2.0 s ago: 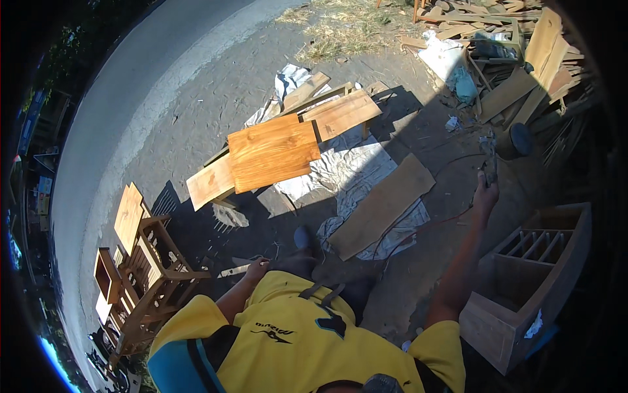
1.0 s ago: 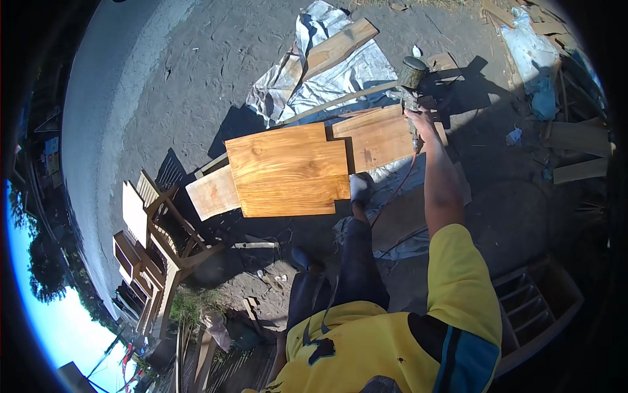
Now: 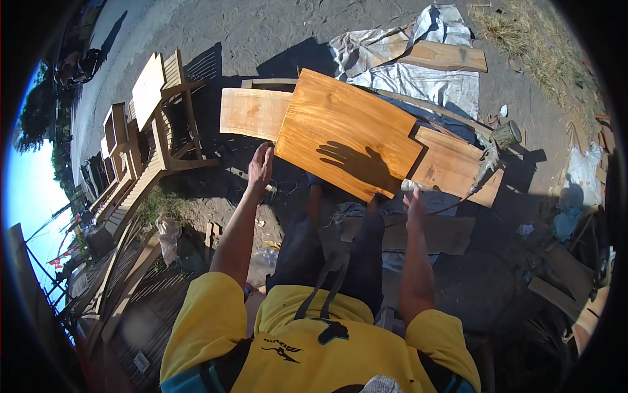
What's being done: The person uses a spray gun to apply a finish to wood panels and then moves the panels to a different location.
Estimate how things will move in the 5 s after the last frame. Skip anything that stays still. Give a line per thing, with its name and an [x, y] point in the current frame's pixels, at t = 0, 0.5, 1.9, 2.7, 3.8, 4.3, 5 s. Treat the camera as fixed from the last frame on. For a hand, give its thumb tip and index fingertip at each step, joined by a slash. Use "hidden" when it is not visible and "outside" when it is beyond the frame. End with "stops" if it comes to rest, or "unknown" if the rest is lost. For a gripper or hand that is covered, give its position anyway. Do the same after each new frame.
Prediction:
varnished notched wood panel: [347, 135] [344, 131] [333, 135] [238, 170] [143, 162] [123, 139] [114, 71]
left hand: [273, 150]/[268, 145] [299, 76]/[292, 89] [284, 86]/[292, 96] [155, 152]/[179, 142] [112, 168]/[123, 161] [98, 156]/[109, 148] [87, 92]/[101, 83]
right hand: [420, 188]/[413, 191] [421, 181]/[415, 186] [421, 185]/[417, 184] [391, 181]/[387, 172] [164, 110]/[204, 106] [134, 69]/[168, 65] outside

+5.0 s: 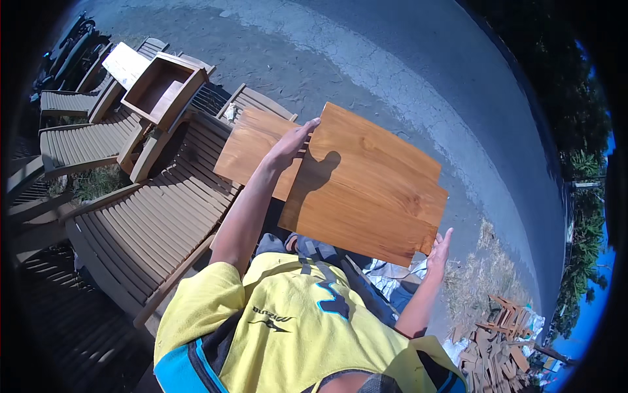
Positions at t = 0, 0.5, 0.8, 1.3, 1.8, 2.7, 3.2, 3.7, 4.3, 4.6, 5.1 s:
varnished notched wood panel: [365, 187] [431, 190] [446, 157] [409, 63] outside outside outside [126, 7] [111, 45] [112, 52] [114, 55]
left hand: [319, 120]/[325, 135] [422, 123]/[417, 136] [432, 94]/[429, 109] [377, 17]/[378, 30] outside outside outside/[143, 0] [110, 26]/[114, 32] [107, 60]/[113, 61] [109, 65]/[118, 69] [113, 69]/[119, 71]
right hand: [454, 232]/[435, 234] [491, 232]/[478, 243] [505, 190]/[493, 201] [473, 92]/[460, 102] outside/[390, 6] outside outside outside [104, 39]/[112, 40] [104, 48]/[112, 48] [106, 49]/[113, 49]

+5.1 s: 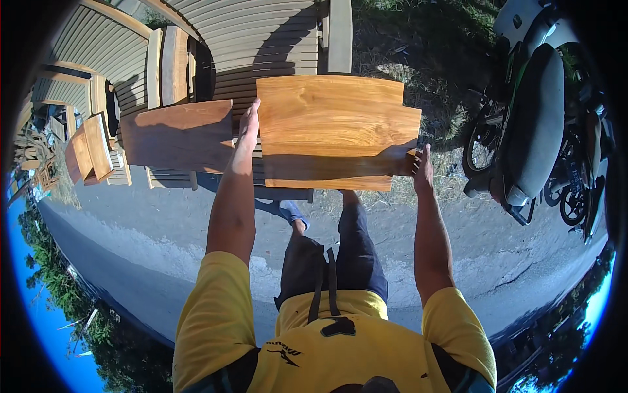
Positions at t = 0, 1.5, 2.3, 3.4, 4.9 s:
varnished notched wood panel: [336, 132] [311, 136] stops
left hand: [260, 99]/[262, 105] [212, 290]/[214, 286] [194, 291]/[198, 289] [113, 253]/[116, 251] [58, 177]/[60, 176]
right hand: [429, 146]/[413, 151] [266, 220]/[281, 213] [120, 247]/[124, 239] [85, 221]/[89, 218] [63, 181]/[65, 181]

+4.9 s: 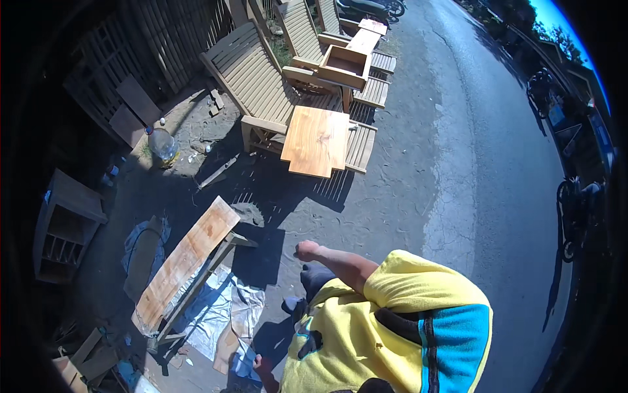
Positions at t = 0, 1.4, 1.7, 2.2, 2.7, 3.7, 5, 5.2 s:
left hand: [252, 350]/[254, 349] [232, 41]/[264, 51] [192, 27]/[208, 32] [213, 68]/[219, 70] [160, 210]/[163, 213] [113, 216]/[116, 218] [120, 185]/[123, 188] [121, 185]/[126, 187]
right hand: [297, 256]/[301, 255] [321, 187]/[325, 191] [338, 211]/[341, 219] [282, 155]/[284, 159] [248, 134]/[250, 137] [159, 137]/[162, 136] [130, 124]/[129, 124] [128, 129]/[128, 129]

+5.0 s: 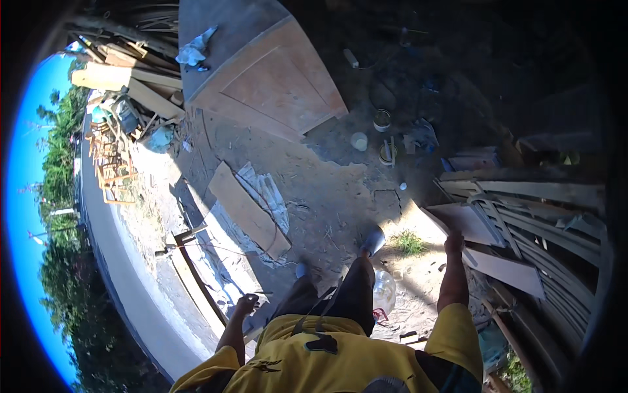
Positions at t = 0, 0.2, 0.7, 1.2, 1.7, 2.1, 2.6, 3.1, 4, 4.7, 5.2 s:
metal spray gun with paint cup: [177, 243] [177, 243] [177, 243] [177, 243] [177, 243] [177, 243] [177, 243] [177, 243] [155, 298] [153, 293] [164, 258]
pale rectangular wood panel: [446, 232] [429, 236] [252, 259] [177, 332] [195, 323] [200, 319] [214, 312] [206, 312] stops
thin red air hose: [219, 267] [219, 267] [219, 267] [219, 267] [219, 267] [219, 267] [219, 267] [219, 267] [195, 280] [227, 291] [241, 284]
left hand: [259, 296]/[259, 296] [256, 301]/[259, 302] [251, 311]/[254, 310] [211, 367]/[210, 357] [219, 350]/[224, 343] [226, 341]/[231, 339] [233, 332]/[239, 331] [233, 337]/[235, 337] [176, 305]/[179, 302] [180, 300]/[183, 301] [187, 306]/[191, 308]
right hand: [451, 235]/[454, 230] [435, 241]/[436, 238] [270, 258]/[270, 252] [149, 306]/[151, 301] [168, 295]/[170, 290] [173, 296]/[176, 292] [192, 292]/[195, 287] [184, 284]/[181, 280] [159, 303]/[159, 297] [159, 298]/[159, 292] [172, 261]/[172, 257]

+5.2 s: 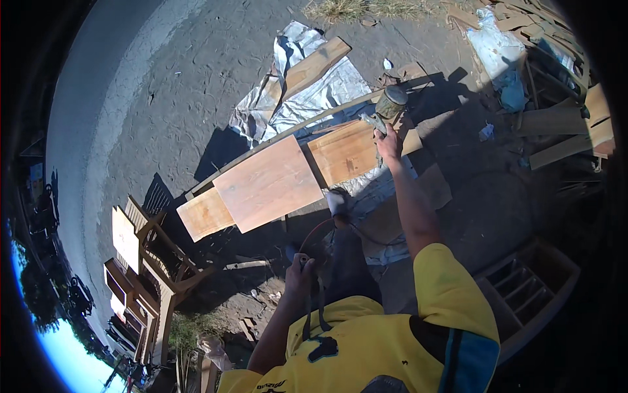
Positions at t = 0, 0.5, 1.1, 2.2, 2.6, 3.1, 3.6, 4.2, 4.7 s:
thin red air hose: [314, 231] [311, 228] [316, 239] [375, 312] [417, 307] [425, 313] [418, 305] [391, 306] [362, 314]
blue air blow gun: hidden hidden hidden [480, 360] [486, 363] [470, 361] [443, 363] [396, 371] [347, 385]
left hand: [314, 261]/[308, 259] [310, 258]/[305, 258] [294, 262]/[296, 258] [391, 333]/[391, 327] [411, 339]/[411, 332] [431, 355]/[432, 347] [414, 360]/[414, 353] [375, 371]/[372, 364] [338, 388]/[336, 375]
right hand: [375, 130]/[382, 128] [371, 114]/[384, 105] [392, 235]/[395, 238] [478, 360]/[480, 362] [486, 363]/[489, 364] [467, 365]/[471, 360] [437, 366]/[441, 362] [392, 374]/[389, 368] [347, 385]/[341, 377]

